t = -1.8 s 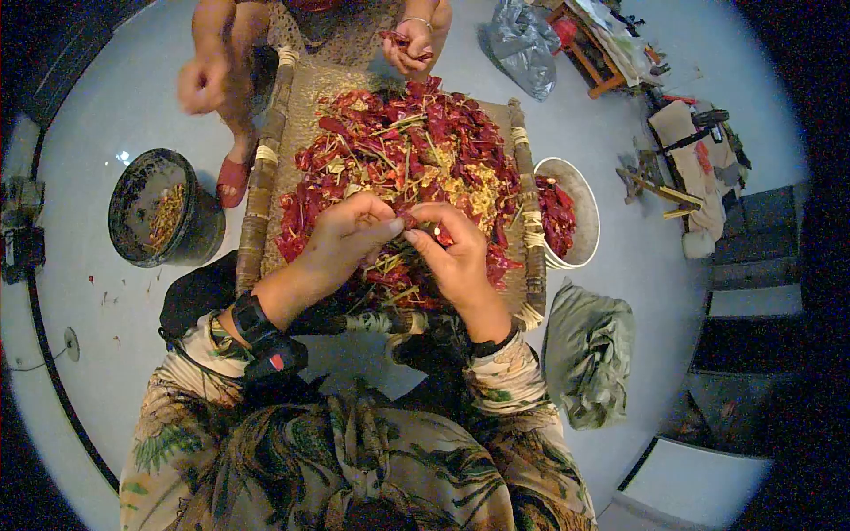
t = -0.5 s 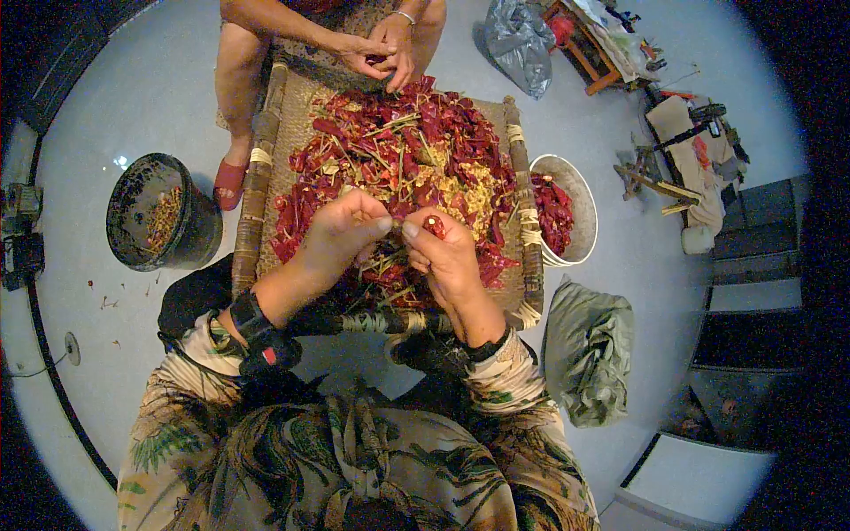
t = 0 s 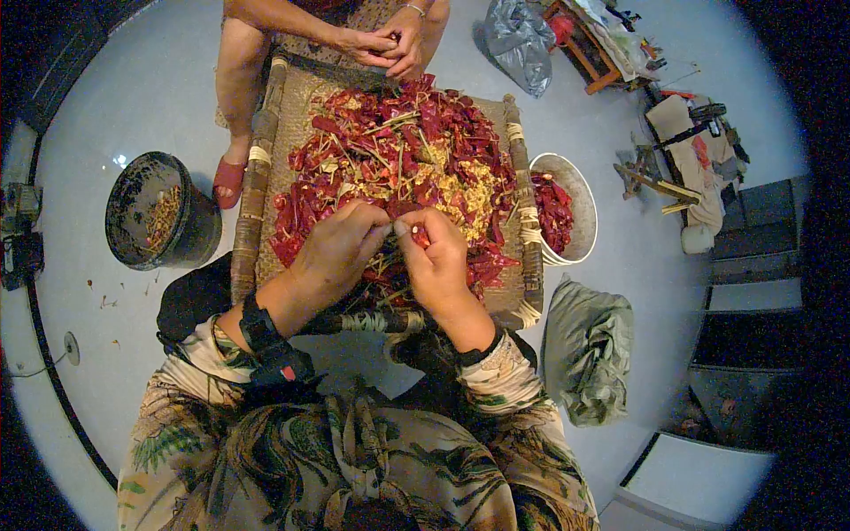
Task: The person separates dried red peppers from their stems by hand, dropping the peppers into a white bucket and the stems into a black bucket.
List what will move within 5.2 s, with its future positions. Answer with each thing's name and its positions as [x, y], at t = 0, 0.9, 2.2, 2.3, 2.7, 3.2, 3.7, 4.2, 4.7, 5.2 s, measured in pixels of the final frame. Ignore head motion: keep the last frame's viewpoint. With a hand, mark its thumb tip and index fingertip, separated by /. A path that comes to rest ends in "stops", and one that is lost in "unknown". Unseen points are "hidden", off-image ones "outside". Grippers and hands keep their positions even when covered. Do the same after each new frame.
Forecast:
small bunch of dried red peppers: [420, 235] [428, 231] [420, 234] [427, 230] [445, 220] [426, 228] [421, 229] [430, 223] [433, 221] [419, 229]
left hand: [384, 232]/[382, 222] [369, 205]/[361, 199] [382, 217]/[379, 220] [373, 210]/[371, 212] [372, 203]/[369, 206] [386, 220]/[380, 205] [379, 238]/[375, 229] [372, 210]/[368, 212] [380, 217]/[375, 210] [375, 226]/[371, 220]
right hand: [401, 228]/[405, 223] [401, 224]/[403, 225] [398, 224]/[404, 222] [402, 222]/[405, 222] [419, 213]/[419, 217] [401, 220]/[404, 221] [397, 229]/[398, 232] [403, 222]/[405, 228] [408, 215]/[407, 220] [395, 226]/[397, 229]

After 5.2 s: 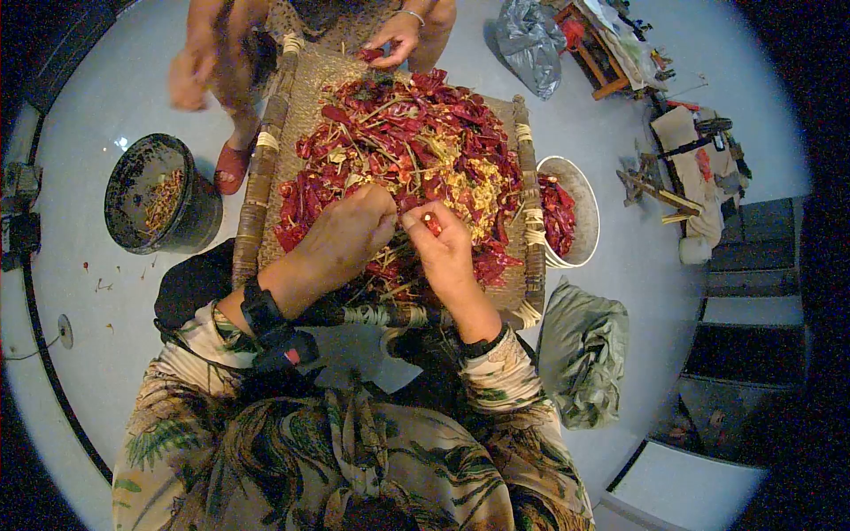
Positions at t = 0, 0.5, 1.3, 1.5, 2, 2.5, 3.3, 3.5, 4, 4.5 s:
small bunch of dried red peppers: [430, 224] [437, 200] [567, 202] hidden hidden hidden hidden hidden hidden hidden
dried red pepper: hidden hidden hidden hidden hidden [424, 200] [403, 205] [404, 202] [399, 206] [395, 208]
left hand: [387, 219]/[382, 214] [358, 171]/[356, 175] [379, 195]/[373, 190] [376, 195]/[372, 192] [376, 188]/[369, 188] [377, 193]/[369, 187] [385, 199]/[375, 196] [385, 193]/[375, 190] [380, 191]/[369, 190] [374, 185]/[371, 197]
right hand: [406, 221]/[407, 224] [461, 193]/[457, 197] [594, 213]/[586, 198] [600, 217]/[592, 202] [408, 210]/[427, 192] [427, 200]/[430, 192] [390, 221]/[404, 188] [397, 216]/[406, 196] [400, 218]/[402, 206] [398, 222]/[397, 205]

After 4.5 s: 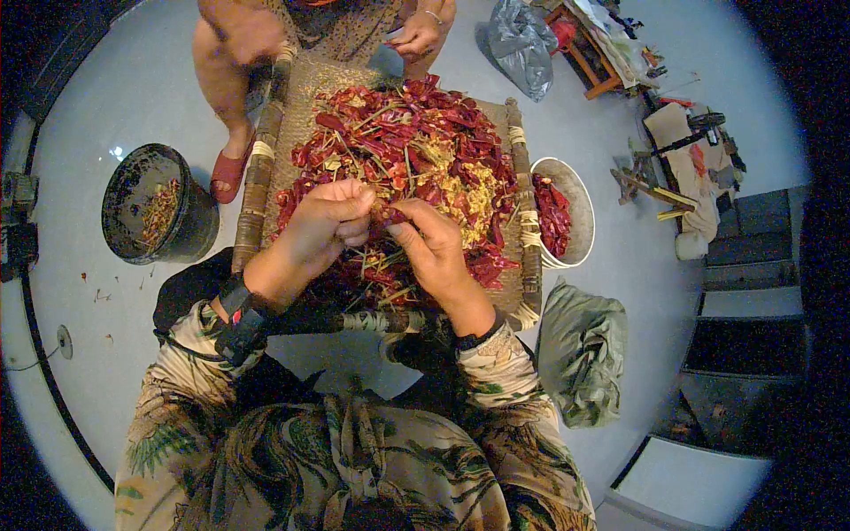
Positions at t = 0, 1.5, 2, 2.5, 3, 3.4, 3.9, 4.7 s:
dried red pepper: [390, 215] hidden [432, 201] [438, 201] [465, 196] [451, 204] stops
broad dried red pepper: hidden [397, 203] [399, 191] [405, 192] [431, 190] [415, 204] [417, 195] [424, 204]
bunch of pepper stems: hidden hidden [364, 207] [362, 206] [354, 195] [356, 193] [344, 191] [345, 192]
left hand: [370, 193]/[367, 205] [354, 184]/[352, 180] [403, 227]/[381, 210] [388, 219]/[379, 200] [384, 207]/[377, 182] [388, 199]/[384, 189] [370, 185]/[365, 186] [377, 195]/[369, 194]
right hand: [394, 228]/[392, 212] [405, 207]/[408, 193] [410, 200]/[407, 194] [416, 199]/[415, 194] [446, 199]/[449, 193] [431, 213]/[434, 209] [436, 202]/[436, 198] [421, 195]/[422, 187]

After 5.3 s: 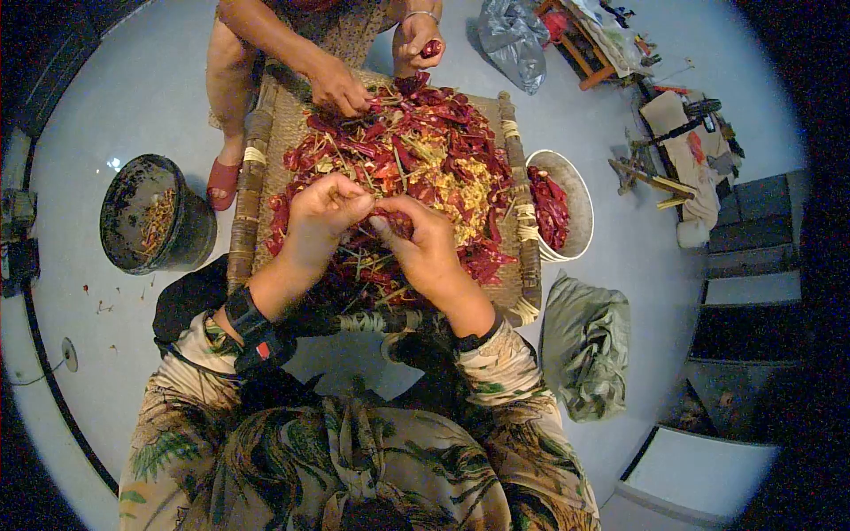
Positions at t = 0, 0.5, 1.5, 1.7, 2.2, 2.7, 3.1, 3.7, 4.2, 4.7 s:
dried red pepper: [402, 226] [404, 227] [413, 229] [416, 225] [542, 189] hidden hidden hidden hidden hidden
broad dried red pepper: [388, 216] [392, 218] [393, 219] [397, 216] [534, 179] hidden hidden hidden hidden hidden
long dried red pepper: hidden hidden hidden hidden hidden hidden hidden [429, 175] [399, 189] [390, 209]
bunch of pepper stems: [339, 198] [343, 202] [355, 218] [348, 216] [342, 177] [337, 183] [335, 197] [344, 204] [342, 204] [358, 206]
left hand: [368, 198]/[361, 200] [377, 209]/[372, 206] [365, 199]/[362, 210] [347, 187]/[344, 198] [330, 165]/[332, 166] [329, 172]/[329, 171] [333, 173]/[335, 177] [380, 214]/[372, 202] [367, 203]/[355, 198] [366, 208]/[360, 202]
right hand: [375, 226]/[379, 207] [382, 228]/[387, 207] [382, 230]/[381, 215] [387, 225]/[387, 212] [561, 170]/[547, 168] [540, 167]/[529, 160] [415, 215]/[409, 202] [431, 185]/[428, 196] [396, 198]/[393, 216] [382, 219]/[381, 204]

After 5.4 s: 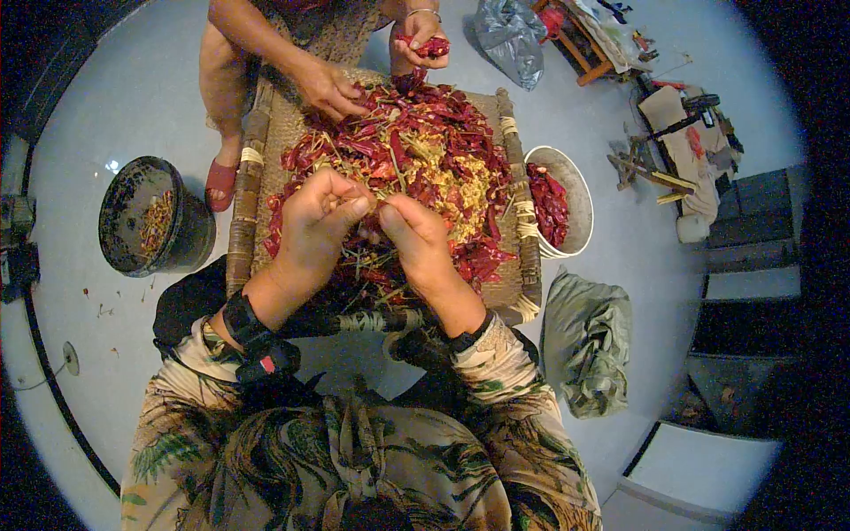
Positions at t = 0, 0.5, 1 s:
long dried red pepper: [377, 216] [375, 223] [393, 231]
bunch of pepper stems: [336, 202] [344, 207] [330, 179]
left hand: [366, 200]/[358, 199] [362, 201]/[358, 206] [320, 175]/[328, 178]
right hand: [380, 212]/[378, 223] [378, 224]/[374, 230] [405, 217]/[392, 227]

